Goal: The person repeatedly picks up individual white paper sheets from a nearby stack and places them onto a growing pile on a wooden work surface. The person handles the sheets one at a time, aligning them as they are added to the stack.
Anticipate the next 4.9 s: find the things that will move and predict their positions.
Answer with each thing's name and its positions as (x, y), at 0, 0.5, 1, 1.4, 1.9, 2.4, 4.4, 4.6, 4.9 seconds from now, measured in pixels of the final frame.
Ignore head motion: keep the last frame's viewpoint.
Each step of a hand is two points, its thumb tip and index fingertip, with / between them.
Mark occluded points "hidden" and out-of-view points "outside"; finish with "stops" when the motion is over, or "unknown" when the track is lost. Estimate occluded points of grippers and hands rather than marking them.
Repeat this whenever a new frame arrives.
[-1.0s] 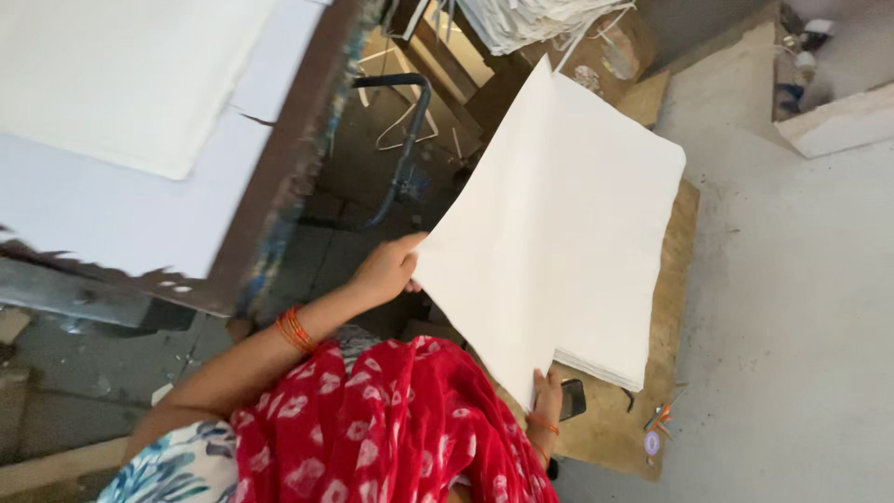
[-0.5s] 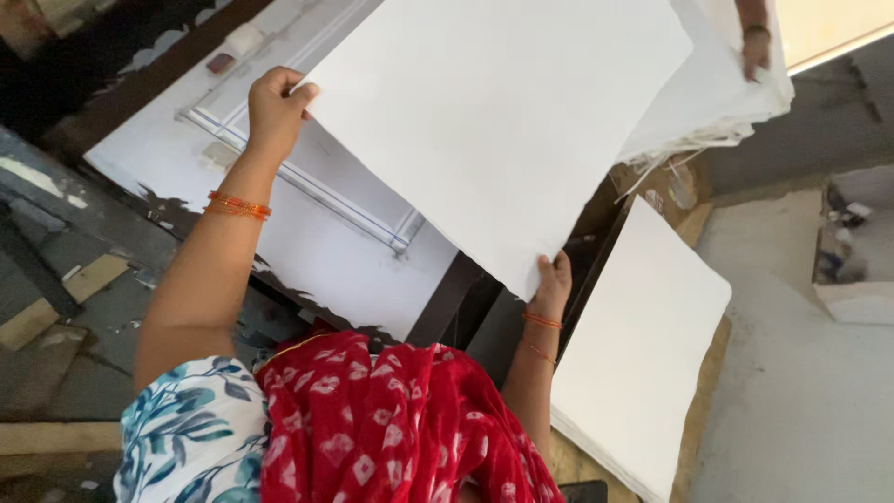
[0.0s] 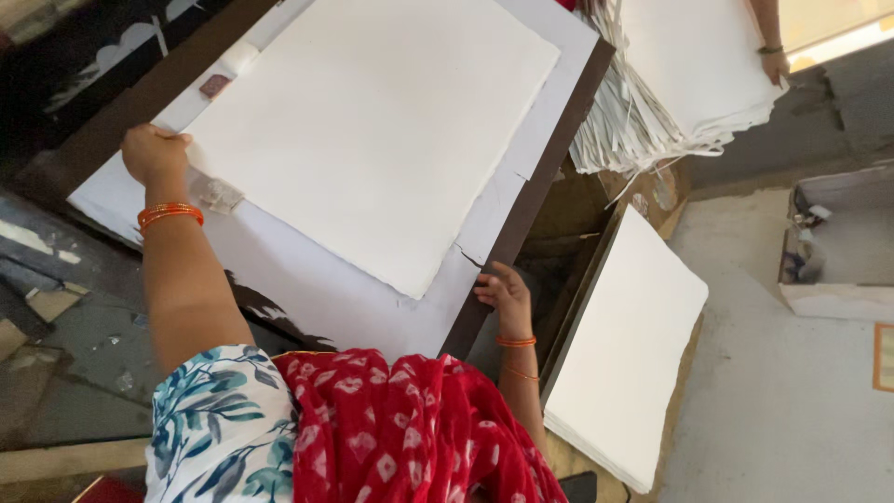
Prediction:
large white paper sheet: (374, 129) (307, 159) (307, 159) (307, 159) (307, 159) (307, 159) hidden hidden hidden
large white paper sheet: (629, 342) (629, 342) (604, 392) (598, 401) (598, 393) (581, 340) hidden hidden hidden
large white paper sheet: hidden hidden hidden hidden hidden (668, 403) (613, 387) (610, 381) (611, 389)
right hand: (495, 279)/(496, 266) (526, 375)/(549, 382) (540, 386)/(552, 385) (541, 387)/(552, 385) (538, 386)/(551, 388) (578, 475)/(582, 470) (539, 384)/(553, 384) (535, 374)/(547, 375) (534, 376)/(548, 377)

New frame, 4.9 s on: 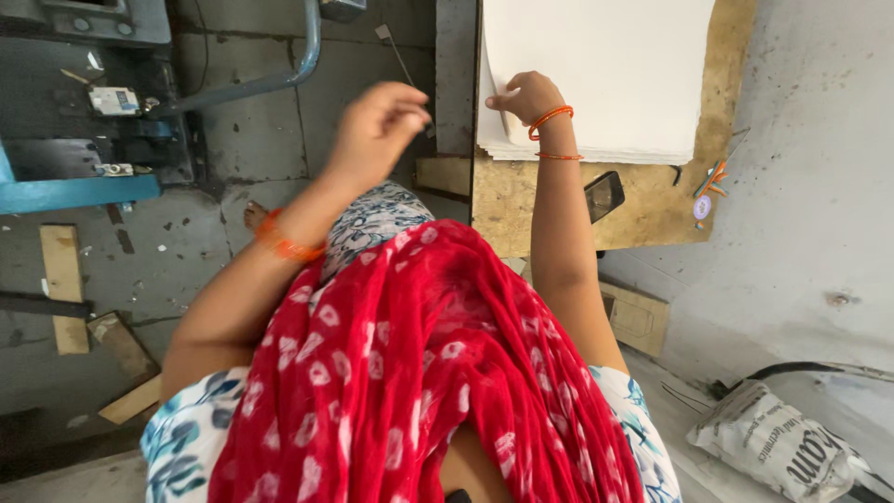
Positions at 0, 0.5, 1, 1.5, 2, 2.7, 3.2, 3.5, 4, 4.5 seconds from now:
large white paper sheet: (594, 59) (604, 55) outside outside outside outside stops
large white paper sheet: hidden hidden outside outside outside outside (589, 39) (583, 46) (592, 36) outside
left hand: (411, 117)/(415, 99) (502, 126)/(502, 113) (396, 108)/(405, 80) outside outside outside (77, 85)/outside (428, 109)/(432, 81) (491, 114)/(484, 95) (365, 90)/(382, 68)
right hand: (486, 105)/(512, 91) (490, 99)/(514, 90) (584, 168)/(590, 163) outside outside (461, 70)/(498, 58) (485, 82)/(505, 72) (478, 83)/(500, 65) (473, 83)/(500, 62) (575, 160)/(580, 146)

